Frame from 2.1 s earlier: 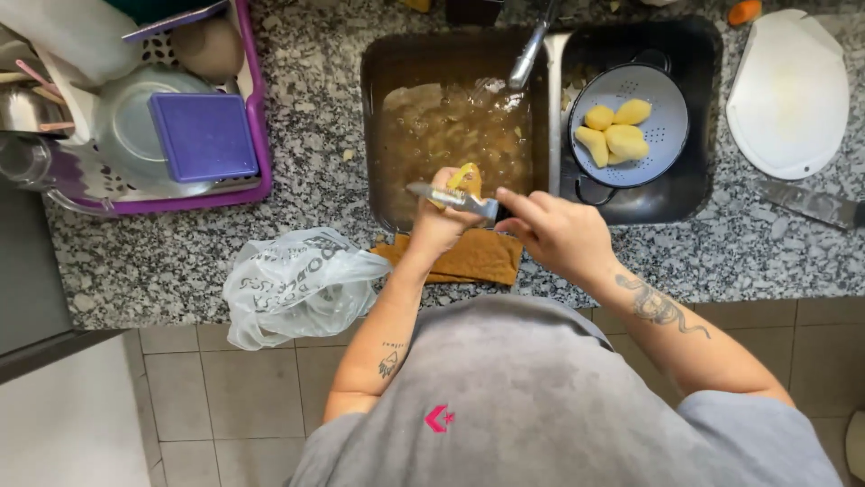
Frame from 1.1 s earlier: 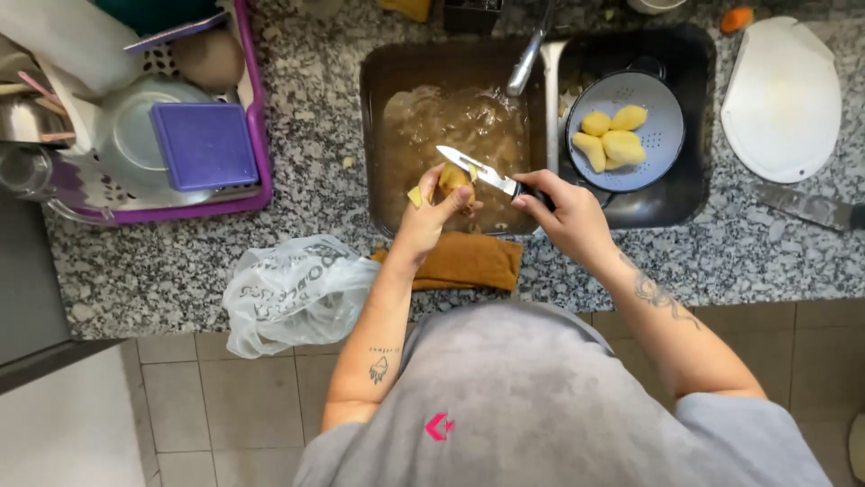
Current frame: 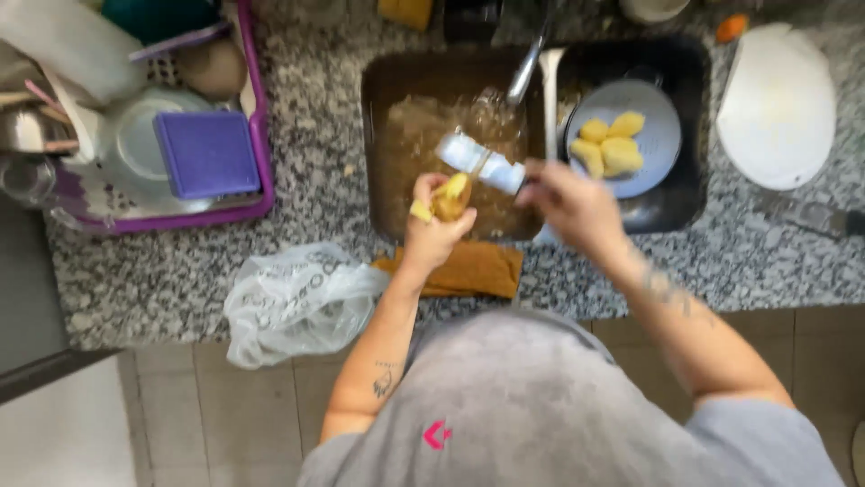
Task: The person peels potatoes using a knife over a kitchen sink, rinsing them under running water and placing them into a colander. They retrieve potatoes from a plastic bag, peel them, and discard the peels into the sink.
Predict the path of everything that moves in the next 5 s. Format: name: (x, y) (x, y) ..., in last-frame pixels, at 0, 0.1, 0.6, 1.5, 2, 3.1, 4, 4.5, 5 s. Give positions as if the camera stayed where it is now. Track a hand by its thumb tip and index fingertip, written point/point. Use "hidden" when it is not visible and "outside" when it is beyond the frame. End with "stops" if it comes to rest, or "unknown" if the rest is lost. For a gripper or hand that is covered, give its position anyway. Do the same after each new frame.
partly peeled potato: (451, 196) (452, 192) (449, 194) (455, 203) (469, 187) (466, 196) (467, 203) stops
black-handled metal peeler: (504, 173) (497, 172) (482, 201) (512, 167) (493, 158) (497, 222) (487, 221) (488, 220) (518, 168)
left hand: (477, 215)/(448, 188) (474, 209)/(443, 181) (474, 227)/(446, 180) (476, 236)/(461, 171) (452, 188)/(465, 166) (497, 236)/(482, 167) (489, 239)/(483, 176) (482, 249)/(485, 178) (493, 240)/(478, 173)
right hand: (518, 203)/(518, 187) (521, 193)/(520, 176) (502, 216)/(502, 197) (529, 186)/(528, 164) (476, 203)/(477, 178) (523, 236)/(507, 211) (522, 231)/(503, 213) (512, 231)/(492, 208) (539, 192)/(531, 163)

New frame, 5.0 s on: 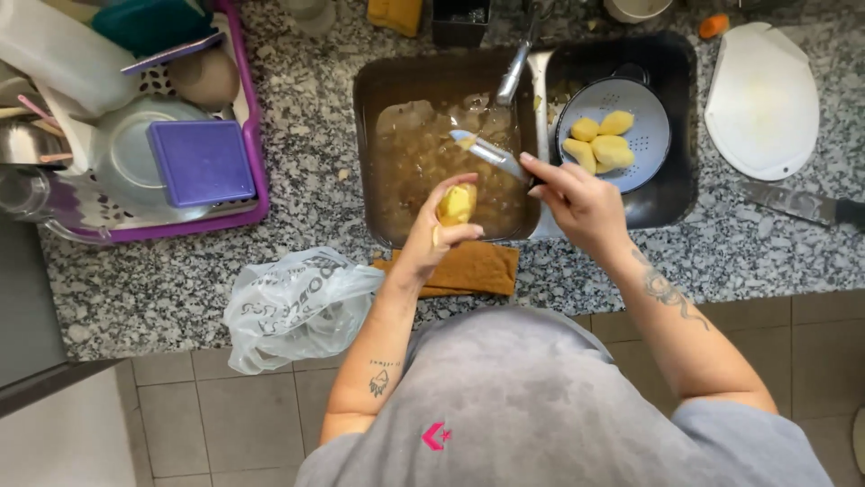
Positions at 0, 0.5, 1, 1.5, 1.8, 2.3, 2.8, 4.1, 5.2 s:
partly peeled potato: (457, 206) (455, 205) (456, 203) (456, 207) (453, 206) (452, 205) (455, 206) (455, 231) (452, 206)
black-handled metal peeler: (511, 165) (492, 196) (497, 195) (503, 172) (506, 164) (494, 175) (496, 176) (502, 211) (500, 178)
left hand: (489, 237)/(472, 171) (482, 225)/(463, 165) (484, 229)/(470, 174) (485, 234)/(473, 180) (482, 234)/(471, 171) (478, 238)/(462, 172) (481, 232)/(452, 157) (474, 266)/(452, 207) (468, 235)/(439, 169)
right hand: (533, 188)/(524, 160) (512, 215)/(502, 187) (521, 217)/(513, 189) (535, 190)/(514, 172) (540, 186)/(521, 166) (519, 197)/(512, 173) (520, 204)/(513, 173) (534, 232)/(514, 215) (526, 194)/(510, 173)

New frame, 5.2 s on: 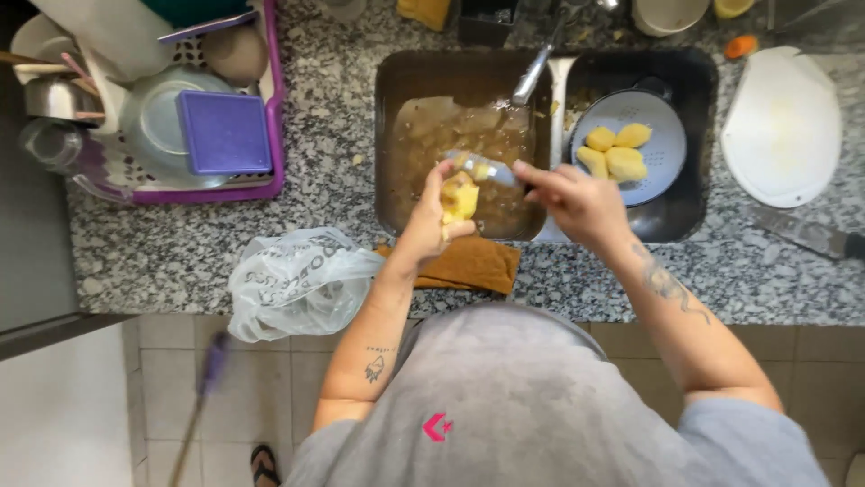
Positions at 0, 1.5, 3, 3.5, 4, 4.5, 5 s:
black-handled metal peeler: (507, 174) (498, 220) (491, 221) (492, 216) (517, 167) (507, 179) (503, 192)
left hand: (471, 228)/(449, 161) (485, 255)/(476, 172) (484, 238)/(478, 192) (482, 237)/(475, 192) (496, 235)/(478, 178) (446, 171)/(475, 158) (446, 165)/(472, 166)
right hand: (530, 193)/(516, 171) (523, 238)/(512, 214) (517, 233)/(498, 211) (517, 227)/(499, 206) (537, 194)/(529, 166) (525, 201)/(519, 174) (518, 210)/(514, 182)

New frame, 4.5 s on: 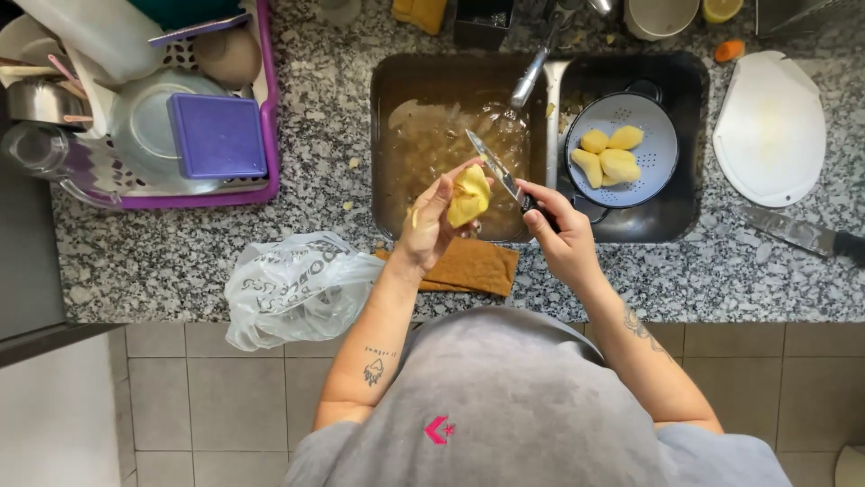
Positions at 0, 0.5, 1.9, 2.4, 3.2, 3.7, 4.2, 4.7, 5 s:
partly peeled potato: (468, 195) (466, 202) (464, 202) (461, 204) (447, 191) (453, 195) (454, 197) (449, 189) (455, 187)
black-handled metal peeler: (510, 183) (505, 196) (519, 157) (525, 157) (503, 178) (511, 161) (502, 168) (480, 203) (473, 209)
left hand: (448, 176)/(476, 162) (447, 169)/(472, 170) (475, 241)/(471, 192) (474, 247)/(478, 198) (428, 162)/(469, 186) (431, 167)/(468, 188) (433, 161)/(472, 207) (425, 162)/(464, 176) (437, 165)/(469, 177)
right hand: (527, 205)/(521, 178) (521, 214)/(516, 185) (553, 182)/(529, 160) (550, 182)/(534, 157) (519, 205)/(516, 175) (531, 189)/(525, 160) (526, 195)/(517, 166) (504, 223)/(493, 197) (510, 223)/(494, 199)

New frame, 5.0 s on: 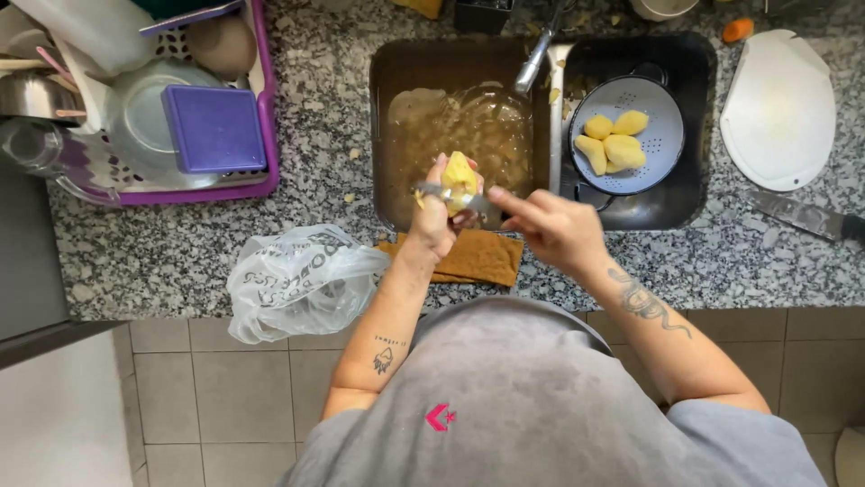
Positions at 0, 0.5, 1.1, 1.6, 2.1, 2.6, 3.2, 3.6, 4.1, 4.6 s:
black-handled metal peeler: (477, 203) (483, 211) (515, 153) (498, 182) (479, 198) (521, 143) (506, 172) (498, 174) (508, 163) (518, 167)
left hand: (440, 159)/(472, 170) (449, 164)/(470, 183) (444, 165)/(476, 177) (489, 204)/(461, 168) (472, 207)/(464, 175) (473, 199)/(451, 169) (474, 198)/(459, 184) (476, 198)/(462, 184) (487, 203)/(469, 188) (490, 207)/(483, 194)
right hand: (515, 216)/(498, 193) (514, 219)/(491, 202) (540, 179)/(527, 152) (517, 206)/(513, 178) (502, 220)/(486, 192) (538, 172)/(535, 145) (529, 195)/(517, 170) (521, 194)/(511, 171) (526, 191)/(522, 162) (539, 189)/(530, 164)

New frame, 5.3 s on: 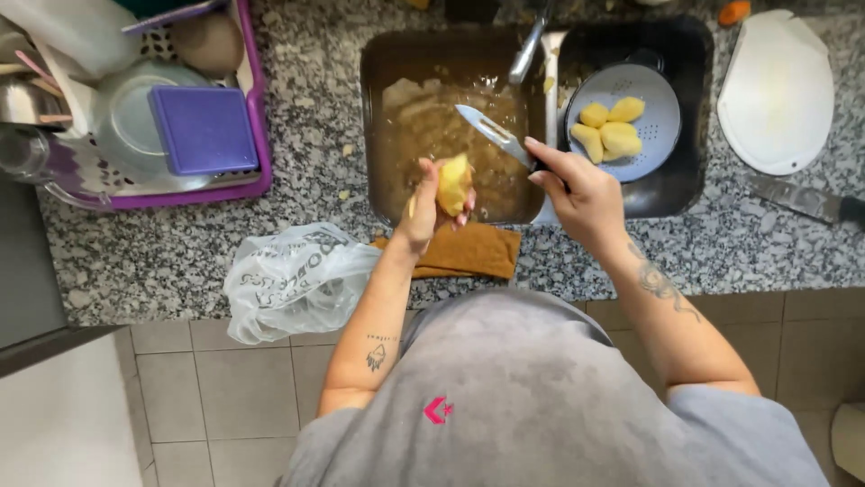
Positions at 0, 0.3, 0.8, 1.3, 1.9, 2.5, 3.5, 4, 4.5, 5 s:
partly peeled potato: (453, 184) (450, 176) (459, 165) (464, 167) (470, 170) (486, 166) (479, 170) (477, 170) (513, 159) (513, 159)
black-handled metal peeler: (512, 145) (478, 185) (525, 158) (512, 160) (523, 168) (525, 162) (490, 196) (485, 193) (488, 170) (560, 152)
left hand: (423, 160)/(470, 172) (426, 156)/(464, 187) (441, 153)/(429, 151) (459, 187)/(462, 164) (471, 149)/(472, 163) (473, 151)/(480, 144) (458, 149)/(490, 173) (452, 153)/(487, 175) (446, 144)/(462, 150) (482, 183)/(475, 165)
right hand: (529, 176)/(526, 145) (505, 202)/(486, 180) (533, 174)/(532, 152) (517, 182)/(522, 169) (520, 184)/(528, 172) (496, 173)/(515, 173) (505, 215)/(501, 191) (503, 213)/(499, 193) (500, 196)/(499, 171) (568, 177)/(572, 154)

